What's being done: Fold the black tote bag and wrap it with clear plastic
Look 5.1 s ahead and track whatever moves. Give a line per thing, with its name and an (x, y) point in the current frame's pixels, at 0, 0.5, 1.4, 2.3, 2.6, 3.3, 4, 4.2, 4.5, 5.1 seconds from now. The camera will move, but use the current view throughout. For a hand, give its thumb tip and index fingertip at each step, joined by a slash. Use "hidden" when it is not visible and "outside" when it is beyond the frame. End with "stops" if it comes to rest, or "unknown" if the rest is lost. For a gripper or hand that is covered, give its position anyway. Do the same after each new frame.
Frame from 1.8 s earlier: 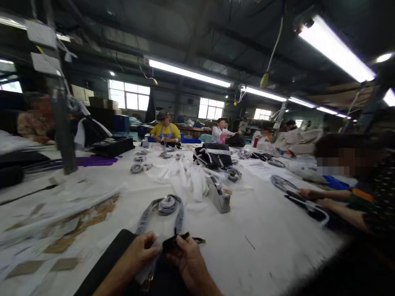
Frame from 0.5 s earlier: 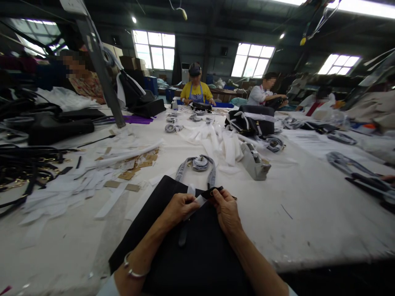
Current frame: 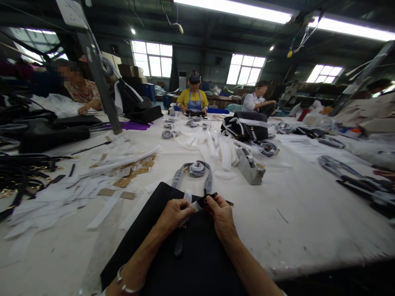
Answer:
small clear plastic sleeve: (193, 209) (196, 204) (199, 204) (198, 212) (202, 206) (204, 200) (205, 200) (205, 202) (200, 205) (200, 203)
left hand: (196, 208)/(192, 214) (200, 206)/(195, 213) (203, 204)/(202, 209) (211, 199)/(205, 208) (208, 195)/(202, 204) (209, 190)/(205, 193) (206, 194)/(202, 199) (207, 201)/(202, 202) (204, 196)/(200, 198) (204, 195)/(198, 201)
right hand: (208, 197)/(208, 200) (207, 196)/(206, 198) (208, 195)/(206, 202) (211, 193)/(211, 202) (215, 192)/(209, 198) (211, 194)/(207, 201) (208, 195)/(209, 200) (208, 198)/(208, 199) (207, 196)/(208, 202) (209, 195)/(207, 202)

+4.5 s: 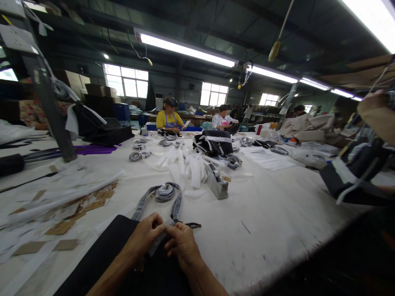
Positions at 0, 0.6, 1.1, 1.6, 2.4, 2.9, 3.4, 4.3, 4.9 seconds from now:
small clear plastic sleeve: (160, 238) (161, 235) (161, 237) (170, 230) (168, 231) (160, 245) (157, 243) (159, 247) (159, 252)
left hand: (166, 225)/(161, 229) (166, 224)/(160, 233) (166, 224)/(161, 231) (165, 234)/(170, 235) (169, 229)/(164, 235) (173, 226)/(168, 236) (168, 223)/(165, 233) (165, 249)/(164, 243) (167, 226)/(163, 238)
right hand: (167, 224)/(170, 231) (169, 223)/(170, 232) (168, 224)/(171, 231) (169, 229)/(171, 233) (168, 228)/(170, 233) (171, 224)/(169, 229) (168, 223)/(168, 235) (168, 231)/(172, 240) (166, 232)/(169, 233)

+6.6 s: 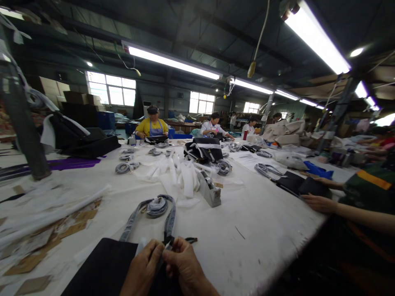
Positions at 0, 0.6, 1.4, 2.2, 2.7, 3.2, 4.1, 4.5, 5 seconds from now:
small clear plastic sleeve: (163, 257) (158, 259) (153, 276) (152, 274) (150, 276) (151, 272) (153, 274) (152, 283) (150, 281)
piece of clear tape: hidden hidden hidden hidden (215, 186) (224, 206) (158, 257) hidden hidden
left hand: (163, 245)/(163, 256) (164, 260)/(162, 261) (165, 257)/(158, 269) (162, 258)/(154, 271) (161, 257)/(154, 269) (159, 258)/(154, 266) (159, 262)/(156, 266) (159, 263)/(156, 268) (158, 260)/(155, 264)
right hand: (163, 253)/(170, 250) (159, 257)/(165, 252) (160, 253)/(168, 256) (214, 180)/(216, 183) (217, 184)/(218, 187) (222, 205)/(225, 208) (155, 255)/(164, 263) (154, 254)/(165, 263) (151, 261)/(161, 260)

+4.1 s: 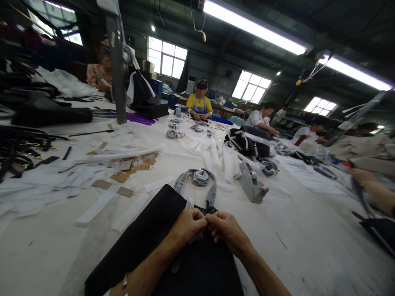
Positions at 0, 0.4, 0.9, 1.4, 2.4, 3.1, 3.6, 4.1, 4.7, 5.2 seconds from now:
small clear plastic sleeve: (201, 228) (198, 236) (194, 233) (192, 234) (195, 219) (191, 218) (182, 221) (195, 216) (195, 219) (191, 231)
left hand: (207, 222)/(203, 224) (207, 222)/(203, 224) (205, 220)/(201, 220) (204, 219)/(199, 221) (202, 216)/(200, 219) (200, 214)/(198, 218) (194, 209)/(194, 215) (200, 212)/(198, 216) (200, 215)/(201, 218) (207, 213)/(202, 222)
right hand: (206, 215)/(209, 225) (204, 214)/(209, 225) (199, 217)/(204, 220) (198, 208)/(204, 219) (211, 213)/(212, 217) (199, 209)/(198, 213) (199, 225)/(191, 206) (207, 215)/(206, 221) (204, 211)/(205, 221) (204, 207)/(199, 214)

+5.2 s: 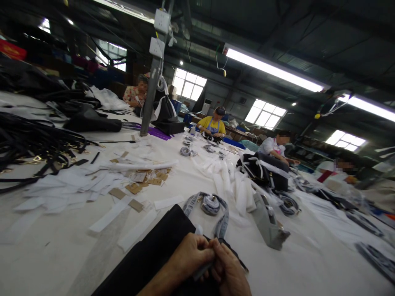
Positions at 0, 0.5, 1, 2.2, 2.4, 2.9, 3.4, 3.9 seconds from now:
black tote bag: (173, 270) (173, 270) (173, 270) (173, 270) (173, 270) outside outside outside
small clear plastic sleeve: (204, 267) (209, 262) (221, 270) (227, 272) stops
left hand: (219, 248)/(212, 258) (220, 250)/(212, 263) (224, 262)/(212, 271) (212, 237)/(204, 252) (211, 230)/(206, 241) (166, 230)/(166, 209) (173, 232)/(171, 213) (173, 233)/(175, 215)
right hand: (217, 240)/(209, 247) (220, 232)/(205, 236) (228, 227)/(214, 236) outside outside (245, 292)/(247, 266) (304, 246)/(343, 227) (226, 238)/(223, 217)

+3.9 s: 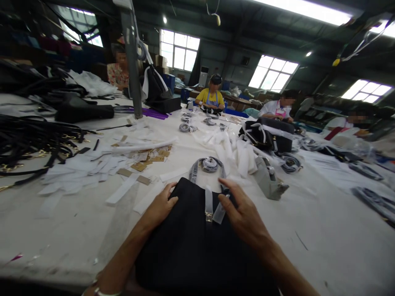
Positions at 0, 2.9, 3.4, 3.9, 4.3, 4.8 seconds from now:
black tote bag: (201, 245) (216, 225) stops
right hand: (223, 196)/(220, 179) (189, 212)/(185, 195) stops

